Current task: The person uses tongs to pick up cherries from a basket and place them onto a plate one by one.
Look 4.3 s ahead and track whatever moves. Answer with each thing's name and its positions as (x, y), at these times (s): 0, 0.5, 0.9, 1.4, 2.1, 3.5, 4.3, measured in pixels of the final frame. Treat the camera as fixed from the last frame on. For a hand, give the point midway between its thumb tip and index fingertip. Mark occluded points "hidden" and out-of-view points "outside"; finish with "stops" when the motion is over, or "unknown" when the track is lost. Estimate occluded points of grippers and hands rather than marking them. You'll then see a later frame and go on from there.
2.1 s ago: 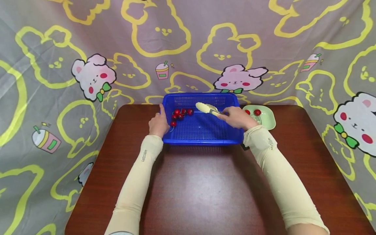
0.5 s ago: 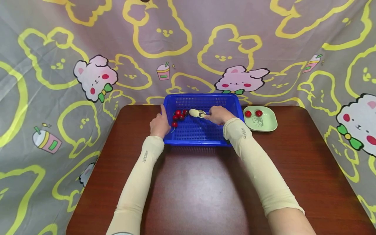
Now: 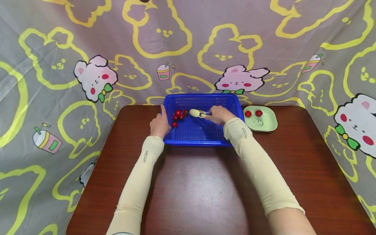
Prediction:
cream-tipped metal tongs: (203, 115) (204, 114) (205, 113) (210, 111) (220, 111) (244, 111) (254, 110)
right hand: (207, 119) (208, 118) (210, 115) (216, 114) (227, 116) (249, 118) (260, 117)

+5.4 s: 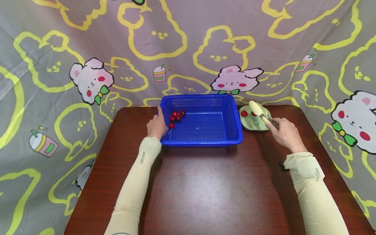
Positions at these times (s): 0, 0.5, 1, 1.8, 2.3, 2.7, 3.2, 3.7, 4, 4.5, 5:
cream-tipped metal tongs: (263, 115) (263, 120) (262, 123) (262, 125) (261, 126) (263, 121) (251, 114) (233, 112) (222, 112) (206, 111) (194, 111)
right hand: (269, 122) (269, 127) (268, 130) (268, 132) (268, 132) (270, 127) (259, 121) (241, 119) (230, 119) (215, 115) (202, 117)

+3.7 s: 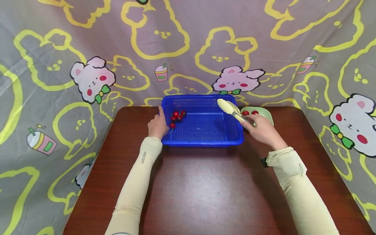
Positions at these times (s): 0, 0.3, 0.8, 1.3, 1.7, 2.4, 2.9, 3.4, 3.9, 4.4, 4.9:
cream-tipped metal tongs: (234, 113) (223, 113) (208, 111) (195, 111) (190, 114) (189, 114) (190, 115) (192, 114) (194, 113) (200, 111) (206, 111)
red cherry with stem: (183, 114) (183, 114) (183, 114) (183, 114) hidden hidden hidden hidden hidden (187, 110) (194, 118)
right hand: (242, 120) (231, 120) (216, 115) (203, 117) (197, 120) (195, 118) (195, 119) (197, 119) (200, 118) (205, 116) (212, 115)

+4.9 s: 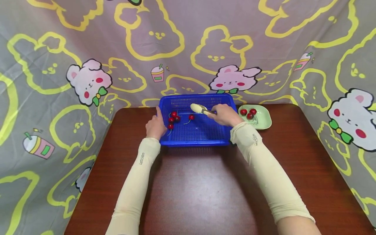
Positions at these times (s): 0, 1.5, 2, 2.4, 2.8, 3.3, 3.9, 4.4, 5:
cream-tipped metal tongs: (204, 110) (201, 120) (203, 116) (206, 113) (209, 112) (214, 112) (220, 112) (225, 112) (231, 112)
red cherry with stem: (192, 117) (193, 115) (193, 110) (194, 105) (198, 102) (201, 101) (206, 100) (212, 99) (218, 99)
right hand: (209, 114) (208, 124) (210, 121) (212, 118) (216, 117) (221, 118) (227, 119) (232, 119) (239, 119)

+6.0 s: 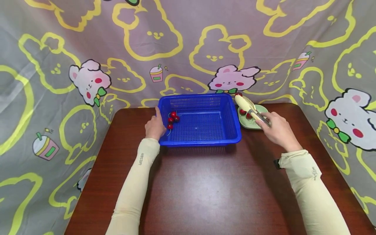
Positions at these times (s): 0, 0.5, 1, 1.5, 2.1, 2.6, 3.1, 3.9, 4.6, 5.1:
cream-tipped metal tongs: (251, 110) (260, 112) (266, 115) (268, 120) (266, 122) (264, 122) (266, 119) (233, 115) (200, 121) (187, 120)
red cherry with stem: (239, 95) (249, 98) (255, 102) (259, 108) (259, 111) stops
right hand: (259, 118) (267, 120) (272, 123) (275, 127) (273, 130) (272, 130) (274, 127) (240, 122) (207, 126) (194, 126)

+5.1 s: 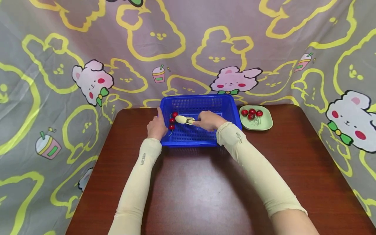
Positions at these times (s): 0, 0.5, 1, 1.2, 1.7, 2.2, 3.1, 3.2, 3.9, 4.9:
cream-tipped metal tongs: (189, 121) (185, 119) (184, 118) (184, 118) (188, 115) (194, 112) (211, 113) (212, 114) (231, 115) (258, 117)
red cherry with stem: hidden hidden hidden hidden hidden (183, 104) (196, 100) (197, 101) (216, 101) (245, 101)
right hand: (196, 126) (191, 124) (190, 123) (190, 123) (193, 121) (200, 117) (218, 120) (219, 120) (238, 122) (266, 125)

